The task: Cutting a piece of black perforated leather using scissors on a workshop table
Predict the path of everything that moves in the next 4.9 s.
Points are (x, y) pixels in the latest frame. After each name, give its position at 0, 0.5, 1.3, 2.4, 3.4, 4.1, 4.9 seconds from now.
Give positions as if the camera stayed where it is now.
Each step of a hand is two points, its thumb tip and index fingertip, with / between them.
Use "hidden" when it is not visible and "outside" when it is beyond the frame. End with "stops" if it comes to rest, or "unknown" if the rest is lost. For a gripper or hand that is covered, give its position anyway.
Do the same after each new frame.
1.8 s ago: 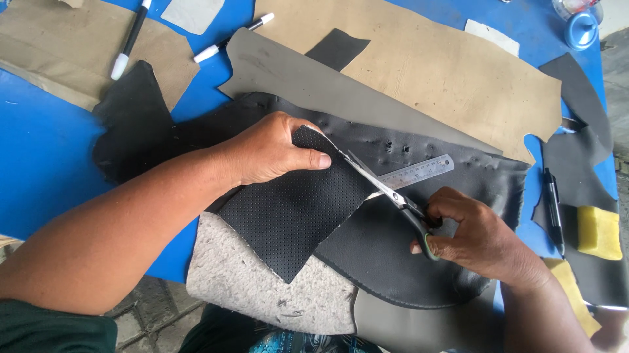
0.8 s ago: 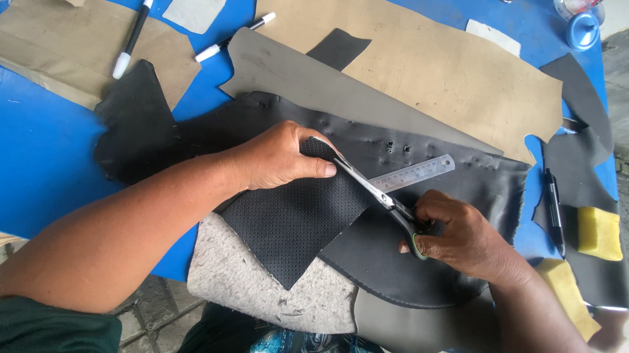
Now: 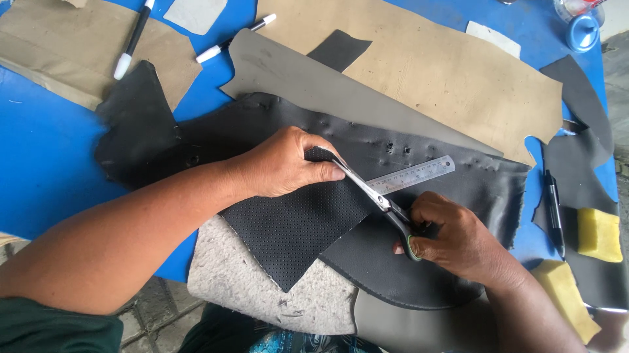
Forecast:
black perforated leather piece: (295, 221) (295, 222) (294, 223) (302, 229) (301, 238) (297, 226) (298, 225)
left hand: (347, 170)/(345, 162) (346, 172)/(345, 166) (341, 168)/(340, 169) (348, 169)/(349, 178) (356, 207)/(359, 202) (345, 182)/(350, 173) (345, 174)/(350, 168)
right hand: (398, 247)/(415, 236) (400, 247)/(412, 233) (395, 243)/(415, 235) (380, 243)/(405, 228) (386, 252)/(406, 243) (401, 258)/(421, 233) (388, 252)/(414, 232)

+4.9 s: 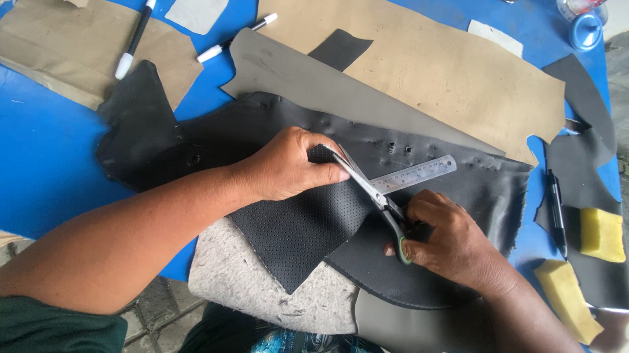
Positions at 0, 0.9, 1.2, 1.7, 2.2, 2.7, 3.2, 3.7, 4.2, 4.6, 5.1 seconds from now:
black perforated leather piece: (299, 225) (301, 230) (298, 223) (299, 232) (297, 235) (301, 227) (300, 226) (300, 228) (298, 200) (325, 198) (336, 204)
scissors with black and green handles: (379, 200) (376, 204) (381, 196) (375, 201) (387, 200) (390, 204) (381, 198) (378, 200) (398, 183) (390, 187) (383, 188)
left hand: (346, 173)/(350, 168) (348, 189)/(349, 180) (340, 162)/(340, 167) (352, 176)/(349, 185) (345, 203)/(353, 186) (347, 179)/(353, 174) (339, 173)/(343, 167) (347, 177)/(351, 168) (299, 149)/(326, 131) (330, 156)/(339, 149) (349, 153)/(352, 151)
right hand: (389, 251)/(415, 232) (399, 248)/(409, 233) (396, 239)/(413, 231) (385, 246)/(407, 231) (398, 252)/(418, 230) (407, 254)/(425, 226) (406, 241)/(416, 229) (395, 244)/(410, 230) (408, 225)/(421, 215) (393, 234)/(414, 214) (382, 236)/(406, 219)

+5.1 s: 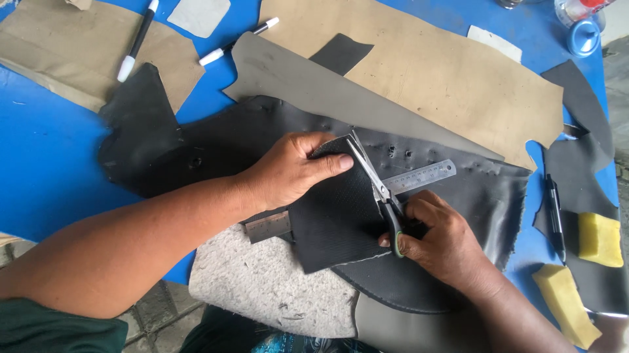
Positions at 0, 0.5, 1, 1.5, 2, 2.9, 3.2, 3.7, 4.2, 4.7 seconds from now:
black perforated leather piece: (336, 208) (338, 212) (339, 215) (338, 216) (335, 219) (332, 224) (333, 225) (335, 228) (329, 208) (295, 196)
scissors with black and green handles: (383, 192) (381, 190) (382, 191) (385, 194) (378, 200) (373, 197) (373, 197) (375, 194) (396, 183) (391, 192)
left hand: (350, 157)/(352, 156) (350, 161)/(355, 155) (352, 160)/(359, 155) (360, 164)/(364, 163) (345, 169)/(347, 160) (349, 173)/(354, 172) (356, 177)/(362, 173) (355, 177)/(351, 184) (329, 156)/(359, 141) (327, 165)/(330, 155)
right hand: (382, 240)/(405, 223) (377, 237)/(405, 226) (375, 243)/(406, 225) (381, 241)/(411, 223) (378, 250)/(404, 229) (368, 247)/(398, 229) (367, 245)/(399, 228) (378, 232)/(400, 223) (386, 221)/(409, 221) (388, 239)/(415, 222)

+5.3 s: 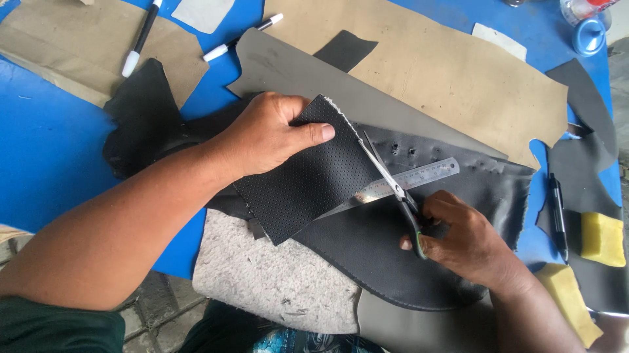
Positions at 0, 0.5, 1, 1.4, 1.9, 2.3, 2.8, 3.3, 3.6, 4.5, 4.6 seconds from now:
black perforated leather piece: (305, 176) (303, 175) (310, 188) (313, 197) (310, 204) (312, 212) (310, 216) (311, 219) (309, 222) stops
scissors with black and green handles: (400, 193) (398, 193) (395, 196) (393, 197) (386, 200) (382, 199) (381, 195) (380, 199) (377, 200) (382, 203) (383, 204)
left hand: (334, 122)/(333, 127) (328, 122)/(331, 124) (338, 137)/(345, 133) (351, 150)/(354, 149) (349, 158)/(351, 159) (355, 170)/(366, 162) (358, 165)/(357, 172) (353, 176)/(356, 176) (350, 183)/(347, 188) (353, 190)/(363, 192) (353, 191)/(353, 195)
right hand: (402, 245)/(426, 228) (407, 242)/(428, 234) (404, 243)/(420, 236) (399, 245)/(421, 236) (394, 252)/(418, 235) (386, 250)/(416, 237) (386, 241)/(410, 235) (387, 249)/(417, 238) (384, 252)/(416, 238) (392, 251)/(416, 244) (398, 253)/(416, 245)

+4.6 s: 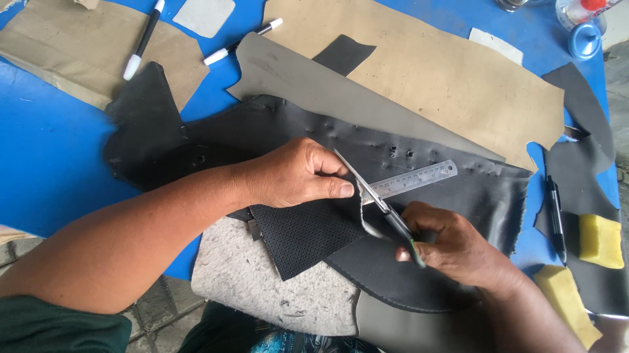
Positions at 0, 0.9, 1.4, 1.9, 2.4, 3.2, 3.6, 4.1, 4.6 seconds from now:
black perforated leather piece: (305, 227) (298, 215) (340, 230) (338, 231) (342, 228) (334, 239) (337, 239) (339, 238) (334, 210)
scissors with black and green handles: (381, 206) (394, 193) (383, 201) (382, 201) (383, 195) (376, 207) (376, 204) (384, 193) (390, 195)
left hand: (351, 193)/(351, 197) (327, 167)/(325, 164) (352, 177)/(358, 173) (353, 176)/(360, 175) (353, 157)/(353, 167) (349, 191)/(354, 193) (352, 185)/(334, 196) (346, 191)/(345, 185) (339, 168)/(342, 156)
right hand: (396, 255)/(414, 247) (402, 237)/(416, 215) (399, 242)/(411, 231) (387, 251)/(408, 231) (389, 240)/(409, 232) (385, 263)/(409, 242) (382, 254)/(409, 240) (386, 236)/(403, 229) (408, 245)/(418, 223)

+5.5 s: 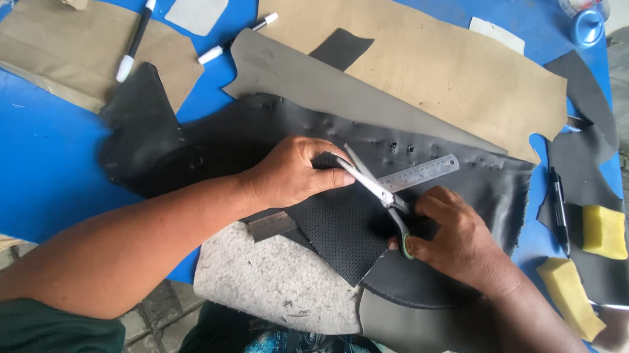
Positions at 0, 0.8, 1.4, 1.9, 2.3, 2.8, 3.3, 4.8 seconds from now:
black perforated leather piece: (341, 218) (344, 213) (340, 215) (336, 224) (331, 203) (300, 229) (296, 209) (303, 223)
scissors with black and green handles: (386, 198) (394, 198) (384, 195) (379, 201) (414, 174) (410, 177) (388, 199) (379, 199)
left hand: (354, 178)/(355, 168) (351, 174)/(352, 165) (353, 174)/(354, 171) (356, 183)/(355, 182) (330, 135)/(308, 169) (343, 205)/(360, 171) (339, 167)/(342, 161) (351, 174)/(360, 171)
right hand: (404, 242)/(416, 217) (411, 246)/(428, 221) (394, 236)/(413, 222) (397, 245)/(412, 223) (405, 218)/(427, 211) (401, 222)/(427, 207) (399, 250)/(416, 224) (383, 249)/(416, 236)

